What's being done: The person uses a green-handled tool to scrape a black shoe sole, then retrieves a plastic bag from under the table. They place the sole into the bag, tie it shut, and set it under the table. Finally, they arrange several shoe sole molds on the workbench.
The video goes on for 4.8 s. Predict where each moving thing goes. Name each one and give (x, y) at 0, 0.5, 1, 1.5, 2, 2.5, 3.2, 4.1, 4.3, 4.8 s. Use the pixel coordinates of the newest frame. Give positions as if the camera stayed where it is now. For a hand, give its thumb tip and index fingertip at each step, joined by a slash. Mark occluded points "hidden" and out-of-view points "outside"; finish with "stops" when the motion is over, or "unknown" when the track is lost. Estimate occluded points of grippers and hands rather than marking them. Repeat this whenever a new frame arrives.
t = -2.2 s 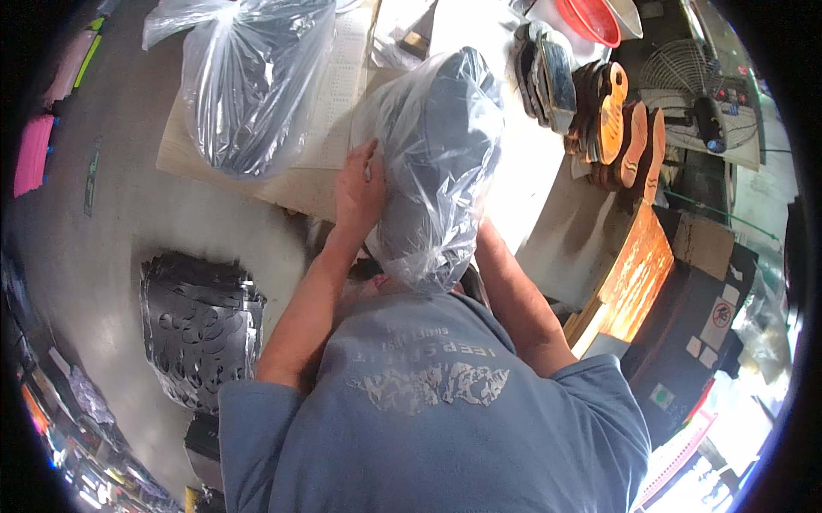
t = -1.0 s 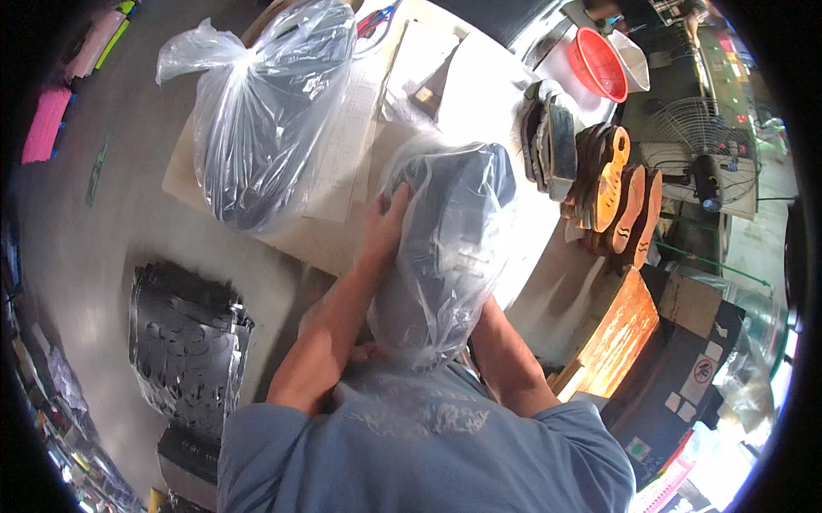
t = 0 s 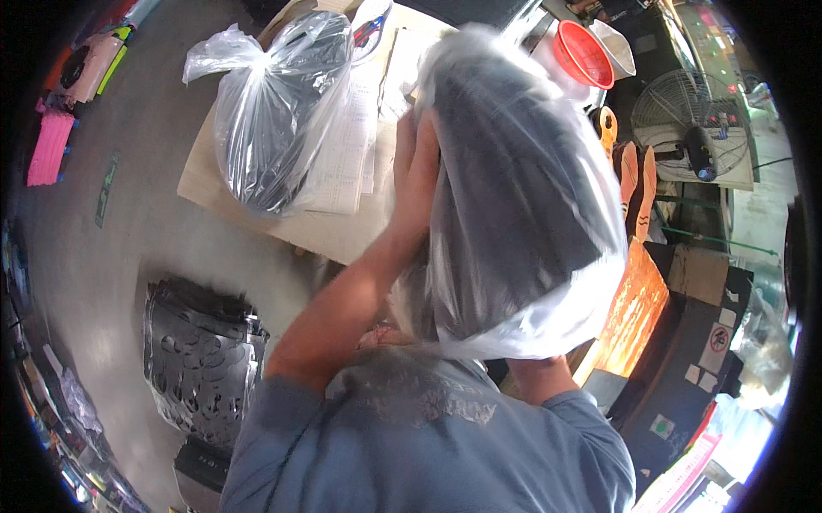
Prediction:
clear plastic bag: (520, 205) (400, 169) (401, 177) (390, 153) (384, 154) (417, 128) (418, 130) (406, 127) (404, 121) (433, 126)
stack of black shoe soles: (514, 205) (433, 207) (433, 204) (429, 194) (425, 189) (429, 202) stops
left hand: (455, 138)/(434, 106) (435, 187)/(427, 200) (429, 233)/(401, 180) (447, 235)/(436, 178) (450, 239)/(446, 184) (454, 238)/(446, 186) stops
right hand: (557, 222)/(529, 236) (470, 174)/(471, 196) (481, 130)/(481, 121) (434, 116)/(442, 98) (403, 105)/(401, 105) (489, 72)/(480, 74) (457, 89)/(473, 32) (470, 71)/(455, 43) (444, 47)/(437, 30) (523, 76)/(506, 52)

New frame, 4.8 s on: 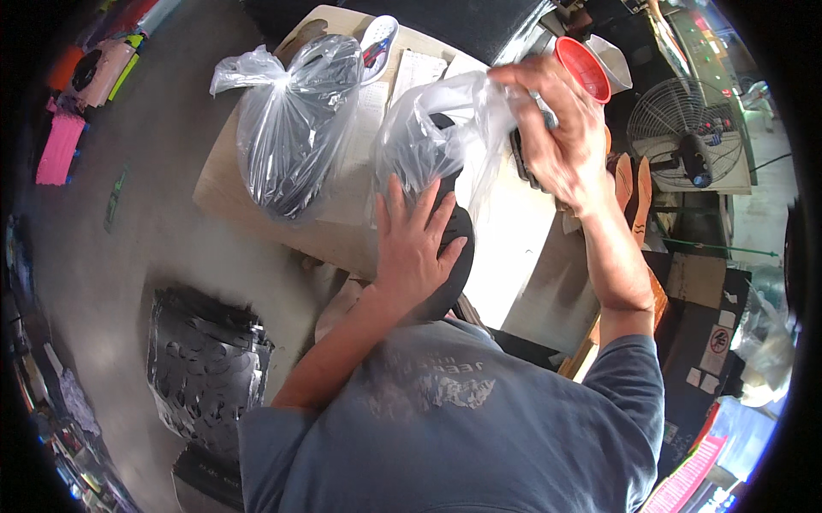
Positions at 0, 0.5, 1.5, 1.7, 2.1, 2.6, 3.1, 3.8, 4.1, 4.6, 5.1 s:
clear plastic bag: (434, 141) (414, 172) (386, 243) (387, 241) (415, 240) (441, 211) (493, 213) (606, 223) (464, 198) (433, 232) (400, 239)
stack of black shoe soles: (437, 212) (434, 218) (427, 227) (427, 227) (427, 227) (441, 205) (461, 204) (500, 231) (444, 215) (425, 230) (414, 241)
left hand: (457, 242)/(449, 197) (444, 239)/(435, 200) (411, 353)/(414, 340) (406, 333)/(407, 329) (379, 296)/(390, 294) (499, 274)/(502, 243) (498, 300)/(500, 281) (484, 357)/(402, 270) (432, 200)/(431, 199) (436, 238)/(422, 202) (385, 212)/(404, 200)
right hand: (508, 96)/(493, 76) (457, 198)/(434, 192) (422, 228)/(427, 223) (463, 241)/(464, 235) (467, 274)/(452, 255) (499, 231)/(486, 213) (536, 167)/(530, 153) (701, 157)/(658, 131) (473, 275)/(485, 227) (434, 216)/(424, 219) (451, 255)/(467, 247)

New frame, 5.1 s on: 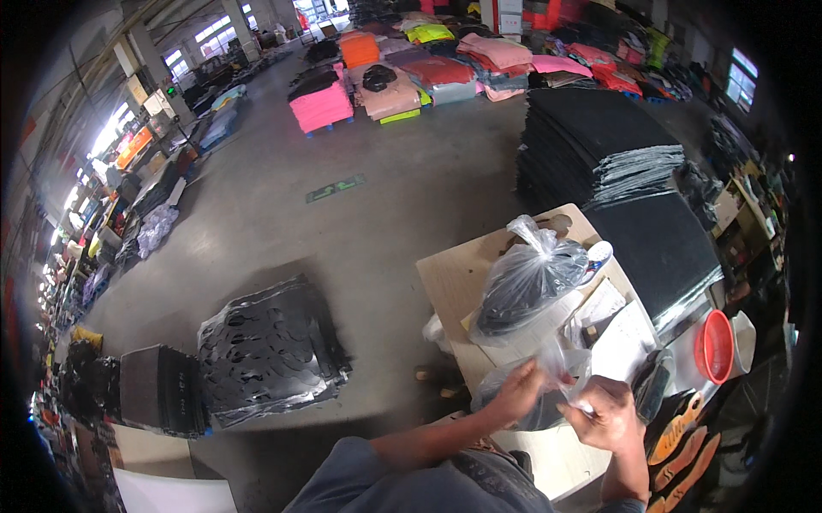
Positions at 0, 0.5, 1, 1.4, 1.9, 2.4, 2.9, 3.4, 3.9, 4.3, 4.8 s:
clear plastic bag: (546, 385) (538, 370) (541, 390) (577, 389) (557, 408) (557, 400) (563, 401) (567, 408) (546, 396) (539, 401) (551, 408)
stack of black shoe soles: (539, 400) (542, 386) (538, 401) (566, 401) (551, 411) (548, 409) (552, 408) (551, 412) (529, 402) (525, 408) (541, 421)
left hand: (544, 369)/(557, 369) (567, 408)/(571, 394) (568, 389)/(565, 390) (567, 381)/(565, 380) (544, 398)/(552, 386) (549, 373)/(547, 360) (553, 385)/(562, 374) (557, 416)/(571, 400) (550, 447)/(556, 440) (557, 461)/(555, 454) (581, 354)/(591, 347)
right hand: (570, 404)/(582, 401) (533, 416)/(532, 402) (575, 403)/(573, 380) (569, 422)/(568, 411) (566, 381)/(550, 382) (567, 367)/(543, 391) (570, 366)/(553, 365) (585, 349)/(585, 360) (586, 344)/(582, 351) (578, 337)/(574, 357) (563, 392)/(559, 380)

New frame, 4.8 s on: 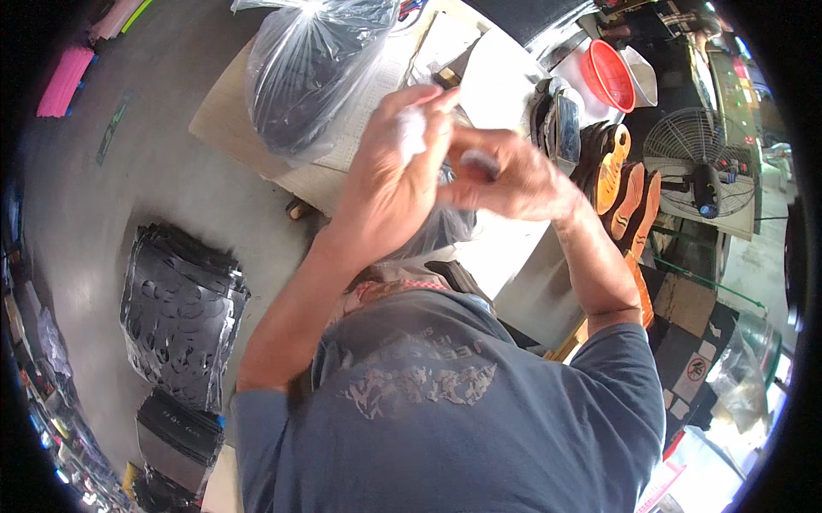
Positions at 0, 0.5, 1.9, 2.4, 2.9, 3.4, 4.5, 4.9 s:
clear plastic bag: (443, 224) (413, 200) (412, 76) (430, 54) (405, 58) (404, 66) (345, 58) (367, 78)
stack of black shoe soles: (439, 227) (409, 206) (408, 79) (427, 58) (402, 61) (398, 71) (343, 62) (365, 82)
knotted plastic bag of black soles: (315, 71) (315, 71) (315, 71) (317, 58) (335, 89) (339, 70) (347, 65) (349, 78)
left hand: (449, 119)/(463, 100) (361, 258)/(343, 209) (343, 170)/(353, 164) (289, 38)/(276, 27) (382, 7)/(392, 19) (399, 14)/(403, 11) (386, 63)/(399, 52) (394, 68)/(408, 64)
right hand: (449, 188)/(432, 167) (508, 130)/(498, 188) (542, 20)/(517, 60) (449, 25)/(459, 62) (429, 41)/(424, 86) (429, 57)/(410, 81) (355, 12)/outside (373, 24)/outside

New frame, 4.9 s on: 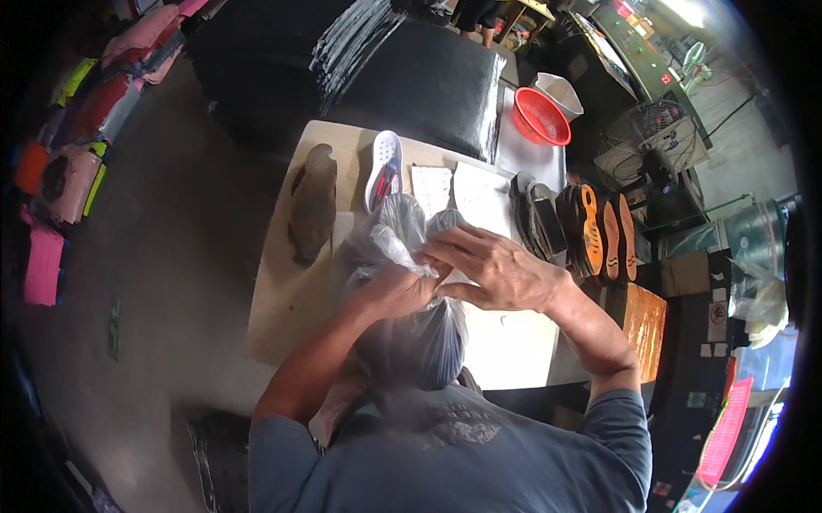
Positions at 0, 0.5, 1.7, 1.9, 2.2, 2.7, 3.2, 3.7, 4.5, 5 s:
clear plastic bag: (439, 314) (442, 308) (442, 307) (441, 309) (443, 310) (444, 297) (447, 297) (445, 297) (447, 306) (452, 308)
stack of black shoe soles: (439, 318) (441, 312) (441, 311) (440, 313) (442, 313) (444, 301) (446, 301) (445, 301) (447, 306) (451, 310)
knotted plastic bag of black soles: (385, 282) (383, 287) (390, 278) (388, 281) (389, 284) (400, 280) (405, 283) (405, 283) (401, 284) (409, 282)
left hand: (437, 280)/(444, 271) (436, 270)/(441, 268) (410, 272)/(415, 270) (409, 278)/(418, 272) (421, 284)/(416, 278) (413, 287)/(410, 289) (429, 274)/(433, 266) (424, 262)/(434, 271) (427, 291)/(448, 253) (434, 280)/(436, 232)
right hand: (440, 284)/(428, 250) (460, 277)/(454, 268) (431, 268)/(415, 256) (437, 263)/(431, 256) (450, 263)/(457, 255) (455, 274)/(461, 268) (457, 271)/(461, 264) (458, 277)/(464, 268) (437, 309)/(446, 300) (437, 278)/(441, 277)

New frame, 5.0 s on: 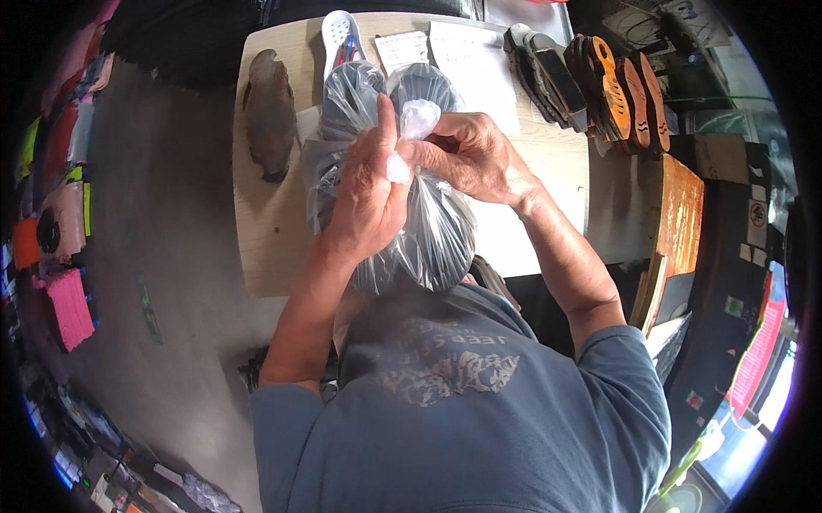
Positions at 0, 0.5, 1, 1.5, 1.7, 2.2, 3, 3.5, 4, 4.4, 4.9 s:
left hand: (404, 160)/(385, 97) (399, 161)/(385, 107) (394, 158)/(353, 91) (391, 158)/(385, 114) (393, 159)/(398, 140) (394, 167)/(392, 159) (385, 145)/(376, 133) (383, 159)/(384, 131) (388, 139)/(383, 127) (381, 151)/(380, 132) (391, 137)/(384, 129)
right hand: (403, 157)/(416, 154) (407, 138)/(406, 149) (405, 160)/(391, 135) (407, 138)/(403, 127) (412, 145)/(412, 134) (417, 190)/(411, 177) (403, 157)/(402, 137) (399, 149)/(407, 135) (409, 162)/(411, 138) (400, 150)/(408, 133) (416, 135)/(405, 116)

